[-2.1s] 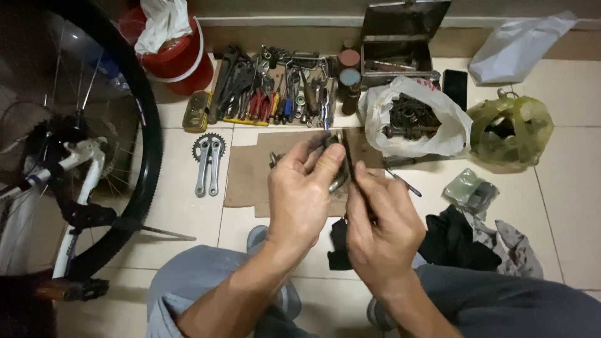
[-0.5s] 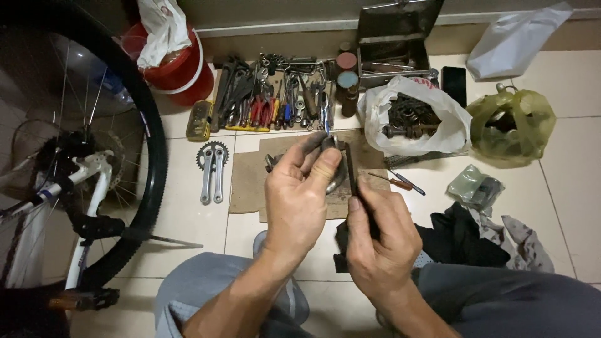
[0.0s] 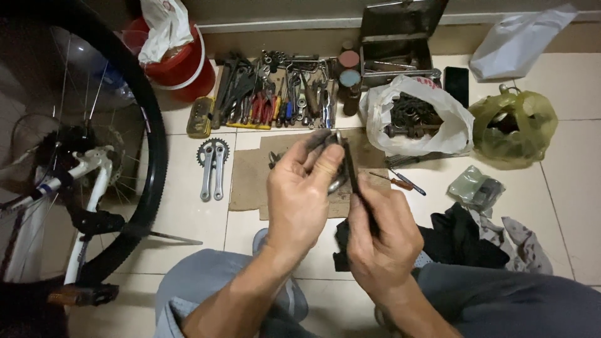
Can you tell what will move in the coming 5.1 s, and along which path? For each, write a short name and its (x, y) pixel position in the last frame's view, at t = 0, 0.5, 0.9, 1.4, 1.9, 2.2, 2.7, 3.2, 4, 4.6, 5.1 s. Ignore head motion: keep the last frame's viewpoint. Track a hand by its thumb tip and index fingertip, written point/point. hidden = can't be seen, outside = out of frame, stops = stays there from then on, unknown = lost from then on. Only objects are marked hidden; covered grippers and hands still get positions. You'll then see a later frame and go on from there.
metal bicycle brake caliper: (324, 156) (339, 161) (361, 170) (346, 152) (337, 154) (341, 155) (338, 154) (332, 151) (333, 149) (340, 158) (343, 163)
flat metal file: (357, 188) (374, 203) (397, 200) (385, 196) (367, 190) (368, 189) (367, 198) (360, 190) (363, 184) (371, 201) (379, 197)
left hand: (337, 151)/(334, 134) (364, 171)/(354, 133) (373, 181)/(376, 149) (352, 156)/(347, 132) (350, 159)/(342, 135) (348, 159)/(344, 136) (347, 159)/(343, 137) (338, 153)/(333, 131) (340, 153)/(333, 129) (359, 169)/(354, 137) (356, 175)/(355, 158)
right hand: (359, 198)/(360, 180) (381, 170)/(362, 159) (391, 164)/(382, 156) (388, 191)/(389, 161) (368, 196)/(373, 171) (369, 193)/(371, 168) (368, 210)/(372, 187) (360, 199)/(364, 175) (361, 190)/(367, 162) (367, 170)/(366, 151) (362, 173)/(364, 153)

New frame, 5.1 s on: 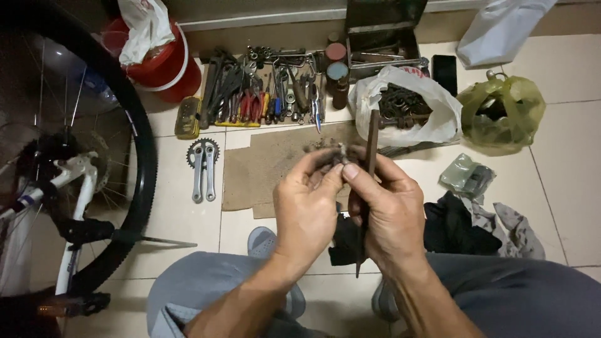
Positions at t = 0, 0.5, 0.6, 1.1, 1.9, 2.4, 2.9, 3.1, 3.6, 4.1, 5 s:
metal bicycle brake caliper: (329, 158) (302, 126) (291, 121) (288, 126) (296, 136) (292, 133) (312, 136) (309, 137) (309, 138) (292, 127) (303, 127)
flat metal file: (366, 191) (368, 187) (371, 192) (356, 190) (351, 181) (370, 195) (373, 183) (371, 187) (376, 186) (363, 204) (361, 191)
left hand: (343, 169)/(342, 152) (328, 163)/(325, 155) (321, 158)/(317, 143) (322, 156)/(319, 152) (318, 168)/(324, 162) (318, 167)/(325, 157) (337, 180)/(345, 159) (336, 167)/(344, 166) (344, 174)/(339, 141) (330, 159)/(326, 130) (336, 168)/(334, 131)
right hand: (348, 167)/(350, 147) (359, 168)/(348, 165) (374, 178)/(352, 173) (359, 191)/(358, 162) (353, 179)/(352, 152) (359, 174)/(356, 151) (353, 176)/(355, 162) (350, 181)/(352, 165) (354, 181)/(358, 159) (364, 206)/(363, 174) (360, 197)/(368, 167)

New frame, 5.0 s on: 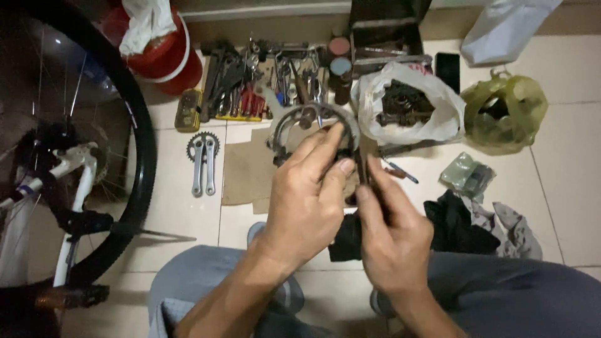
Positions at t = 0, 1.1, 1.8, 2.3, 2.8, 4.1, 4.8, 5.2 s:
metal bicycle brake caliper: (310, 120) (297, 111) (313, 134) (300, 106) (312, 110) (322, 115) (332, 145) (327, 141)
flat metal file: (366, 186) (367, 218) (369, 216) (387, 182) (362, 174) (378, 177) stops
left hand: (343, 162)/(341, 125) (338, 154)/(325, 111) (333, 183)/(350, 153) (326, 149)/(304, 100) (322, 147)/(317, 103) (328, 143)/(333, 109) (333, 144)/(330, 121) (340, 149)/(331, 122)
right hand: (365, 192)/(374, 162) (367, 196)/(375, 159) (360, 189)/(361, 155) (390, 185)/(392, 150) (364, 178)/(361, 144) (380, 185)/(383, 147) (375, 191)/(379, 161) (371, 186)/(376, 160)

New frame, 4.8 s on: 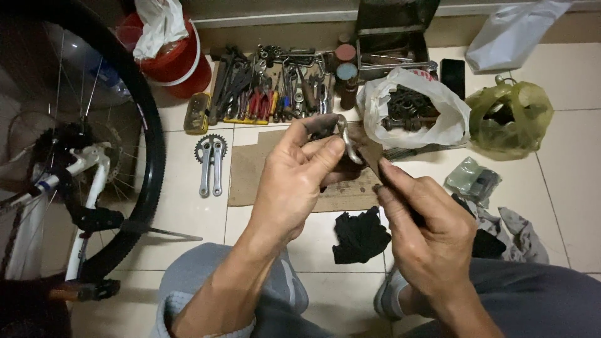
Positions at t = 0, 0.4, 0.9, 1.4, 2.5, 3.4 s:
metal bicycle brake caliper: (340, 146) (335, 142) (335, 143) (327, 133) (321, 131) (323, 137)
flat metal file: (385, 180) (384, 182) (377, 167) (376, 171) (372, 172) (367, 173)
left hand: (341, 145)/(338, 123) (348, 149)/(339, 124) (351, 152)/(344, 127) (352, 154)/(343, 128) (343, 147)/(336, 121) (335, 149)/(331, 123)
right hand: (381, 191)/(386, 162) (378, 185)/(383, 160) (376, 177)/(376, 151) (376, 180)/(376, 155) (372, 174)/(370, 152) (367, 173)/(364, 154)

